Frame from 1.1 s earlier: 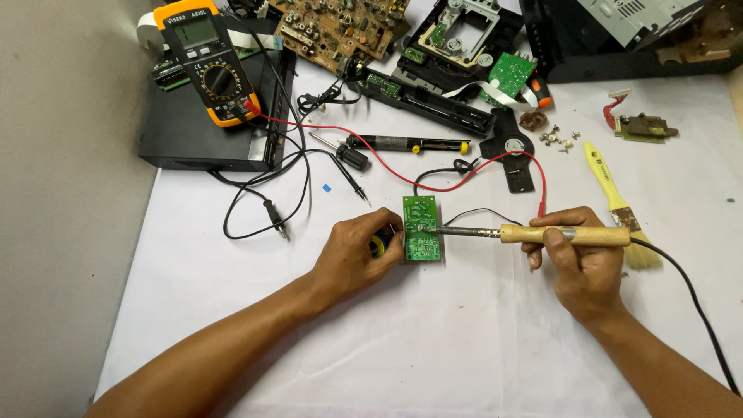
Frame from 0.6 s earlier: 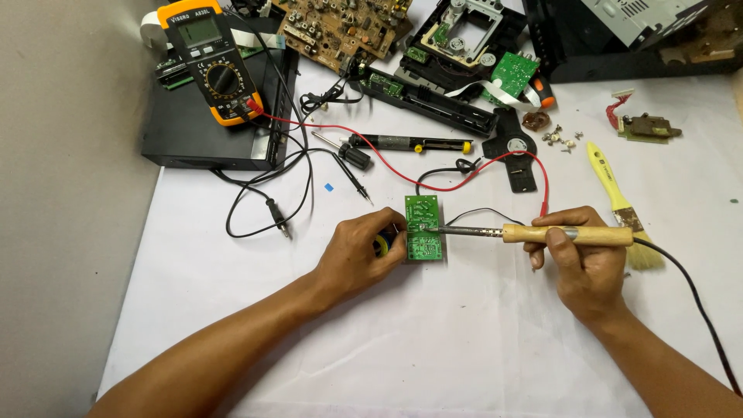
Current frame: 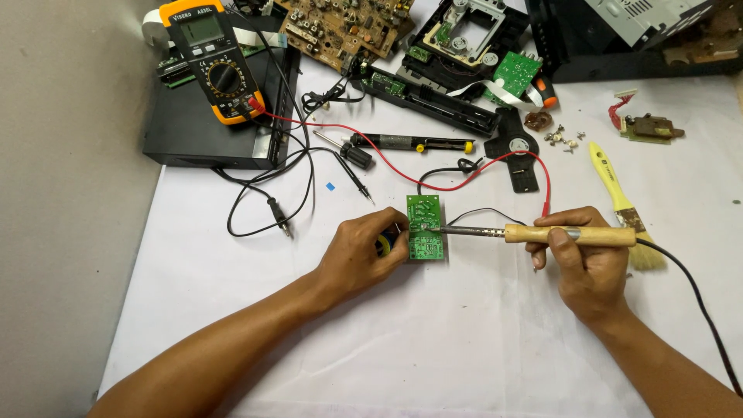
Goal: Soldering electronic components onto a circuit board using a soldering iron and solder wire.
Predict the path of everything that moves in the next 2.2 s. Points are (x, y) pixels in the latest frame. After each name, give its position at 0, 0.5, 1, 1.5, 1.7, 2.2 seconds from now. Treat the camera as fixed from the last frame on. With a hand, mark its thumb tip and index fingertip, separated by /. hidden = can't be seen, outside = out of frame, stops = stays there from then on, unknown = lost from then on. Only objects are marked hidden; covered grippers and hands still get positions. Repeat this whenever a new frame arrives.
right hand: (555, 229)/(544, 229) (555, 229)/(544, 228) (555, 228)/(544, 224) (565, 223)/(551, 222) stops

